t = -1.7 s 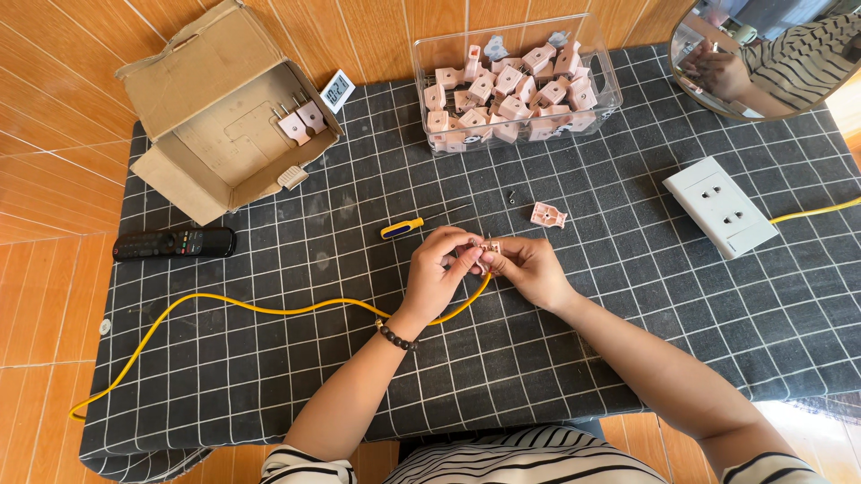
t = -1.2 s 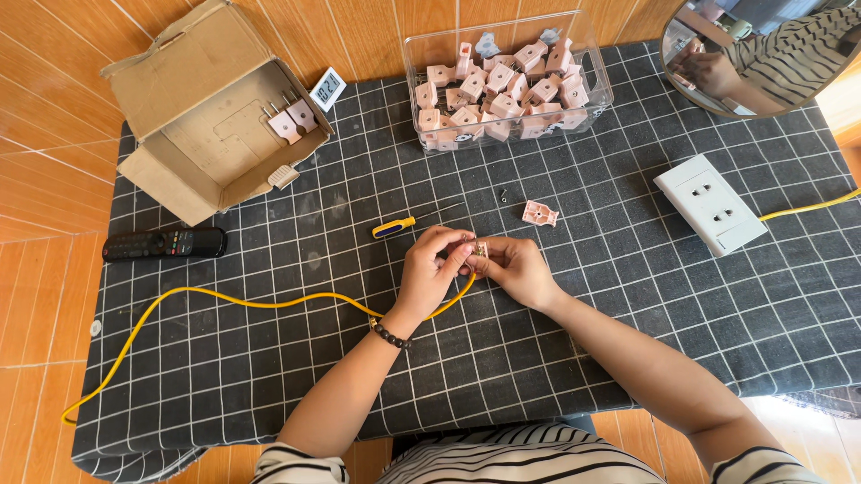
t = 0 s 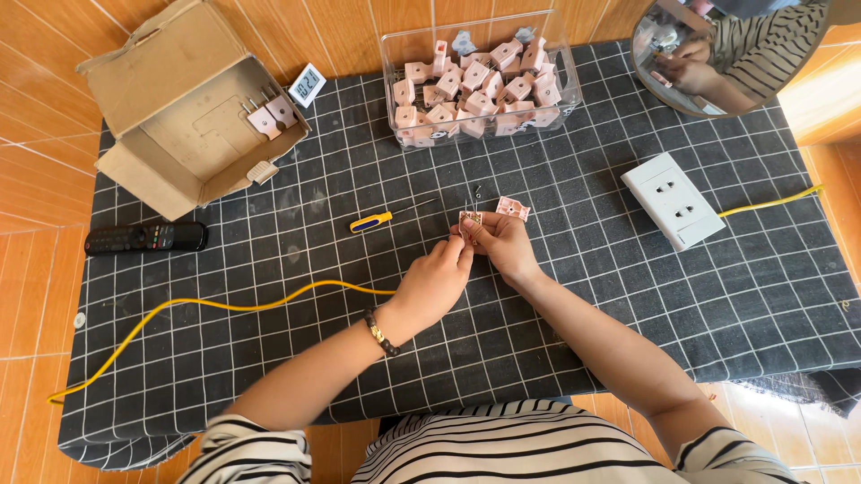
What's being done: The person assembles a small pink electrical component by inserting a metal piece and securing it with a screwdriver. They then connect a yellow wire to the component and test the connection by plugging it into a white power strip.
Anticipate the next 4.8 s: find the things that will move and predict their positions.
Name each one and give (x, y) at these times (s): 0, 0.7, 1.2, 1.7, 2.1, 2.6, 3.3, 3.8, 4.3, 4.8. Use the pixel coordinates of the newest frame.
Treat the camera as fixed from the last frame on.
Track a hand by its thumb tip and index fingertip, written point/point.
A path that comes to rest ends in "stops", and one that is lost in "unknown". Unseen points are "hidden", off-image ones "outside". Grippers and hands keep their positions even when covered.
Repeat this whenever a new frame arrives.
pink plug body: (470, 222) (465, 223) (462, 225) (457, 232) (461, 231) (454, 232) (452, 234) (455, 230) (450, 236) (440, 230)
pink plug cover: (513, 208) (471, 214) (439, 218) (446, 226) (458, 229) (461, 230) (458, 234) (460, 230) (452, 236) hidden
yellow plug cable: (229, 307) (215, 301) (221, 304) (214, 302) (216, 300) (212, 297) stops
left hand: (458, 263)/(466, 251) (522, 200)/(519, 208) (432, 225)/(439, 213) (438, 237)/(446, 220) (450, 243)/(456, 225) (454, 250)/(456, 226) (457, 253)/(455, 229) (455, 256)/(458, 234) (450, 237)/(445, 212) (436, 220)/(437, 217)
right hand: (463, 218)/(457, 217) (465, 234)/(471, 223) (455, 222)/(447, 225) (453, 225)/(450, 225) (452, 228)/(448, 223) (455, 231)/(446, 217) (454, 238)/(443, 221) (444, 248)/(441, 220) (439, 249)/(442, 213) (477, 190)/(480, 181)

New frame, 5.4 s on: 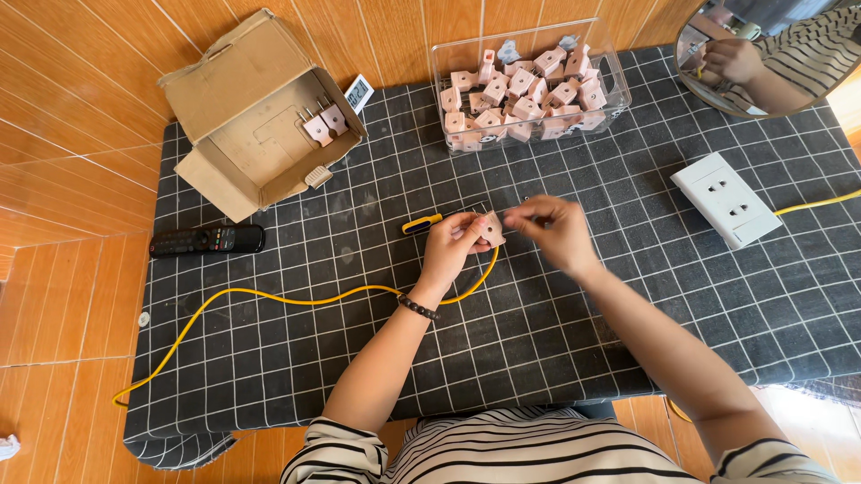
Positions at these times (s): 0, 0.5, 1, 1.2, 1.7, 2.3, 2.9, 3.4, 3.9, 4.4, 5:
pink plug body: (491, 230) (492, 230) (497, 230) (494, 232) (497, 232) (499, 236) (492, 234) (517, 208) (535, 188) (531, 191) (527, 195)
yellow-handled screwdriver: (426, 222) (426, 222) (426, 222) (426, 222) (426, 222) (426, 222) (426, 222) (434, 217) (450, 213) (469, 232) (480, 221)
yellow plug cable: (274, 297) (273, 297) (275, 296) (275, 297) (276, 295) (278, 299) (276, 297) (283, 304) (295, 293) stops
left hand: (485, 218)/(484, 218) (493, 220)/(490, 218) (494, 224)/(492, 220) (486, 220)/(488, 218) (491, 221)/(490, 217) (489, 227)/(492, 221) (486, 224)/(489, 219) (448, 226)/(446, 205) (462, 217)/(448, 209) (476, 233)/(476, 225) (476, 229)/(479, 222)
right hand: (504, 222)/(506, 214) (492, 233)/(495, 224) (488, 241)/(497, 219) (507, 231)/(515, 194) (531, 200)/(530, 196) (502, 229)/(496, 229) (504, 232)/(495, 231) (510, 222)/(513, 212) (526, 198)/(532, 191) (524, 202)/(530, 193) (520, 207)/(535, 196)

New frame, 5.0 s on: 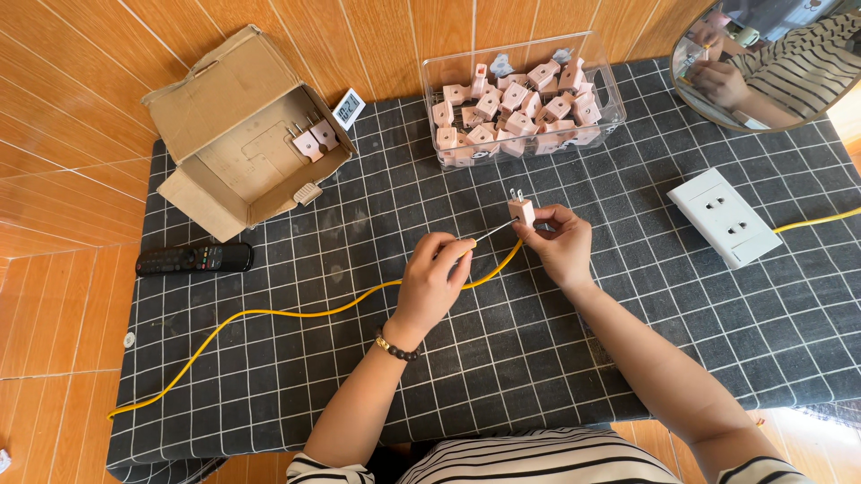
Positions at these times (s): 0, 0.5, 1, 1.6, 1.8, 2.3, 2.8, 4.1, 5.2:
pink plug body: (521, 212) (520, 211) (519, 210) (519, 212) (519, 212) (519, 212) (520, 211) (528, 220) (510, 228)
yellow-handled screwdriver: (471, 243) (470, 240) (468, 244) (467, 247) (469, 245) (467, 250) (466, 248) (468, 254) (415, 238)
right hand: (514, 225)/(529, 213) (513, 225)/(529, 214) (513, 225)/(528, 214) (514, 227)/(529, 215) (514, 226)/(530, 214) (515, 227)/(530, 215) (515, 227)/(531, 215) (526, 233)/(540, 223) (513, 227)/(514, 224)

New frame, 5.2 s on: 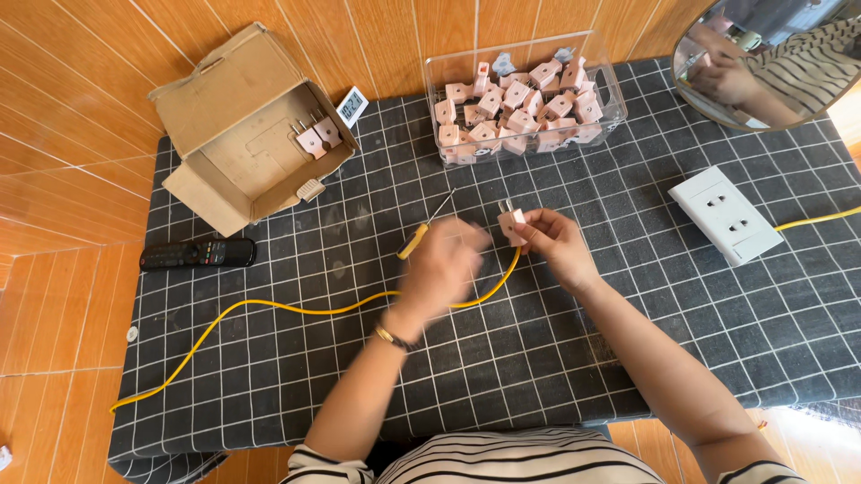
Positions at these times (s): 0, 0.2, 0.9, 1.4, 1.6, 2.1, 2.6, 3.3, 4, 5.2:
pink plug body: (513, 226) (520, 225) (499, 258) (483, 248) (471, 243) (491, 244) (482, 242) stops
white power strip: (725, 215) (725, 215) (725, 215) (578, 217) (507, 251) (512, 251) (503, 244) stops
yellow plug cable: (287, 308) (288, 304) (279, 292) (258, 285) (248, 276) (259, 294) (258, 284) stops
left hand: (478, 256)/(482, 239) (539, 330)/(550, 324) (497, 274)/(494, 251) (484, 259)/(483, 236) (470, 251)/(470, 224) (495, 253)/(497, 231) (495, 272)/(485, 219) (493, 276)/(483, 223) (494, 273)/(485, 221) (495, 273)/(482, 213)
right hand: (516, 225)/(517, 221) (525, 222)/(518, 207) (614, 195)/(670, 150) (583, 249)/(587, 196) (504, 288)/(498, 222) (500, 287)/(495, 217) (501, 282)/(508, 204) (503, 280)/(497, 219) (501, 281)/(496, 216) (504, 281)/(508, 195)

